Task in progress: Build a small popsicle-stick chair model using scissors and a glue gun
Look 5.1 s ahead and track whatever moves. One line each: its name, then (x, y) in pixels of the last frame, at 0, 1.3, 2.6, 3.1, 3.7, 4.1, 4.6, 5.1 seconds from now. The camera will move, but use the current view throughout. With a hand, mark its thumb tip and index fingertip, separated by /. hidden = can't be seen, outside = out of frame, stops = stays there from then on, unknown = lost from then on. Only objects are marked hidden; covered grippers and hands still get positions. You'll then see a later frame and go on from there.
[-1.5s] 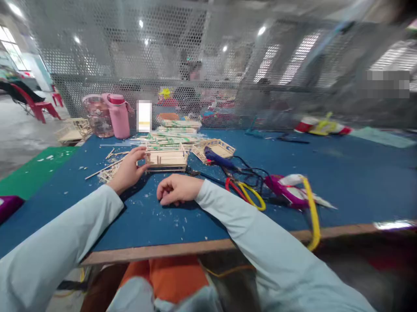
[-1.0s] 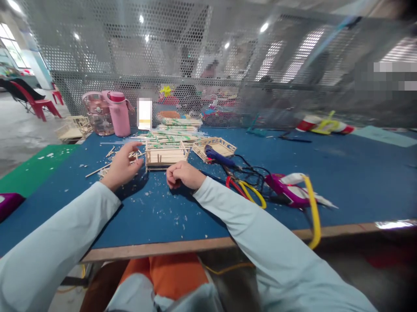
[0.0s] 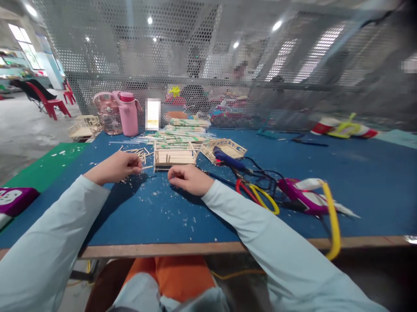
short wooden stick: hidden hidden (195, 193) (140, 144) hidden hidden hidden hidden
right hand: (169, 181)/(171, 183) (241, 185)/(247, 189) (184, 198)/(187, 199) (179, 192)/(186, 195) (170, 172)/(175, 175) (187, 169)/(185, 164) (187, 163)/(184, 158) (169, 164)/(170, 167)

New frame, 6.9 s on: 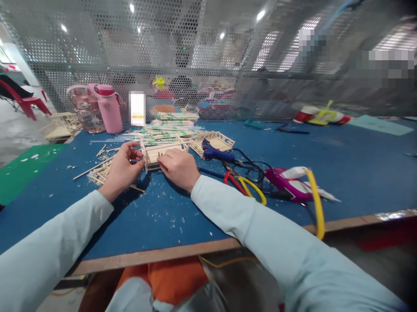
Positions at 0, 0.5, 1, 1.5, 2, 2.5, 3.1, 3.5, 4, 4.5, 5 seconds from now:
left hand: (145, 161)/(140, 147) (149, 162)/(142, 150) (147, 162)/(142, 159) (152, 165)/(155, 165) (150, 161)/(148, 164) (148, 162)/(145, 165) (149, 163)/(148, 165) (123, 141)/(130, 146) (149, 162)/(148, 160) stops
right hand: (157, 161)/(160, 164) (157, 159)/(160, 163) (156, 159)/(159, 162) (153, 164)/(156, 165) (167, 163)/(171, 166) (178, 165)/(175, 170) (151, 160)/(155, 163) (152, 159)/(156, 162) (154, 159)/(158, 163) (154, 158)/(156, 161) (171, 159)/(166, 156)

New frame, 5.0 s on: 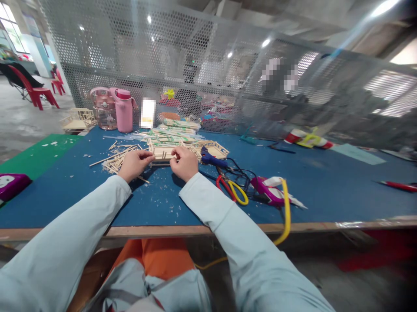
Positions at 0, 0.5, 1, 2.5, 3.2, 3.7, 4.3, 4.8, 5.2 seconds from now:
wooden stick chair model: (166, 154) (166, 154) (166, 154) (165, 153) (166, 154) (169, 151) (171, 161) stops
short wooden stick: (160, 159) hidden hidden (158, 159) (158, 172) (163, 169) (161, 160) (158, 158) (158, 159)
left hand: (154, 157)/(154, 157) (155, 157)/(155, 157) (155, 157)/(154, 158) (155, 157)/(153, 159) (147, 153)/(147, 146) (158, 142)/(159, 147) (155, 146)/(159, 154) (151, 154)/(152, 148) (159, 157)/(152, 148)
right hand: (174, 159)/(170, 156) (157, 159)/(155, 157) (157, 158)/(158, 159) (165, 158)/(162, 154) (170, 165)/(163, 163) (166, 169)/(164, 171) (164, 160)/(161, 163) (162, 158)/(161, 163) (160, 159)/(161, 165)

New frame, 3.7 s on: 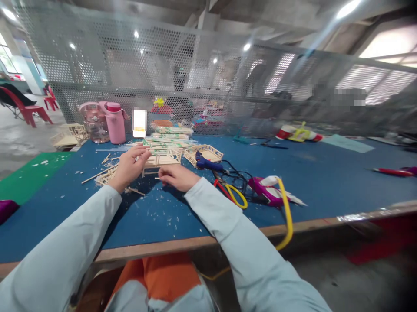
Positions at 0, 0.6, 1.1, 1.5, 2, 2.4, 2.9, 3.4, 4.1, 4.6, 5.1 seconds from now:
wooden stick chair model: (162, 159) (165, 171) stops
short wooden stick: (158, 179) (154, 171) (151, 169) (151, 169) (151, 168) (152, 166) (155, 167) (155, 167) (154, 165) (151, 166) (151, 168)
left hand: (150, 152)/(152, 156) (147, 157)/(153, 164) (144, 165)/(144, 159) (152, 168)/(144, 159) (150, 166)/(144, 163) (149, 169)/(152, 165) (149, 168)/(150, 167) (151, 168)/(150, 169) (149, 167)/(151, 166) (142, 161)/(144, 155) (151, 169)/(141, 156)
right hand: (161, 178)/(160, 181) (157, 170)/(154, 173) (155, 169)/(155, 173) (154, 169)/(155, 175) (154, 168)/(153, 172) (154, 167)/(152, 170) (162, 164)/(155, 158) (168, 165)/(163, 152) (161, 164)/(155, 160) (153, 165)/(154, 168) (154, 167)/(154, 170)

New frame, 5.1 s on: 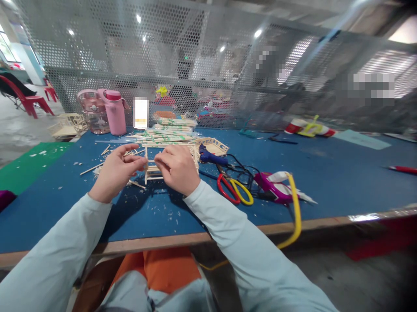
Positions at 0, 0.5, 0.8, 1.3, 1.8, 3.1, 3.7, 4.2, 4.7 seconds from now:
left hand: (152, 161)/(141, 148) (153, 159)/(142, 148) (151, 156)/(141, 151) (154, 162)/(141, 153) (153, 159)/(140, 153) (152, 158)/(140, 153) (153, 142)/(153, 146) (157, 164)/(155, 161) (157, 169)/(149, 168)
right hand: (155, 159)/(155, 163) (154, 160)/(153, 164) (155, 159)/(154, 163) (156, 160)/(153, 163) (175, 155)/(164, 148) (183, 152)/(173, 155) (187, 147)/(178, 145) (178, 152)/(168, 148) (205, 132)/(197, 132)

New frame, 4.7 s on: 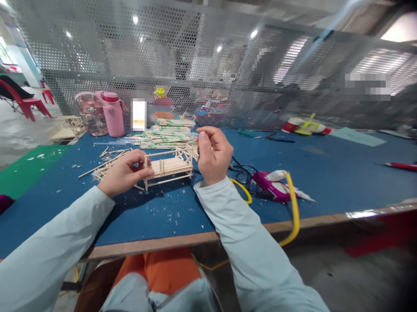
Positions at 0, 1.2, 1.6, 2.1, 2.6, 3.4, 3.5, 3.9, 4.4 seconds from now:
wooden stick chair model: (167, 167) (158, 160) (154, 157) stops
red and yellow scissors: (237, 188) (237, 188) (237, 188) (226, 183) (200, 189) (167, 193) (166, 193) (167, 194) (218, 193)
short wooden stick: hidden (172, 198) (184, 194) (174, 174) (168, 167) (165, 169) (164, 169) (164, 170) (175, 181)
left hand: (155, 170)/(148, 170) (144, 167)/(145, 155) (183, 195)/(182, 195) (177, 174)/(176, 183) (169, 167)/(164, 182) (164, 167)/(159, 181) (164, 167)/(160, 182) (164, 168)/(159, 184) (172, 181)/(168, 194)
right hand: (202, 133)/(194, 132) (175, 197)/(174, 201) (185, 196)/(179, 198) (226, 184)/(228, 177) (192, 201)/(188, 181) (171, 202)/(160, 187) (173, 204)/(158, 187) (164, 193)/(159, 196) (222, 201)/(218, 188)

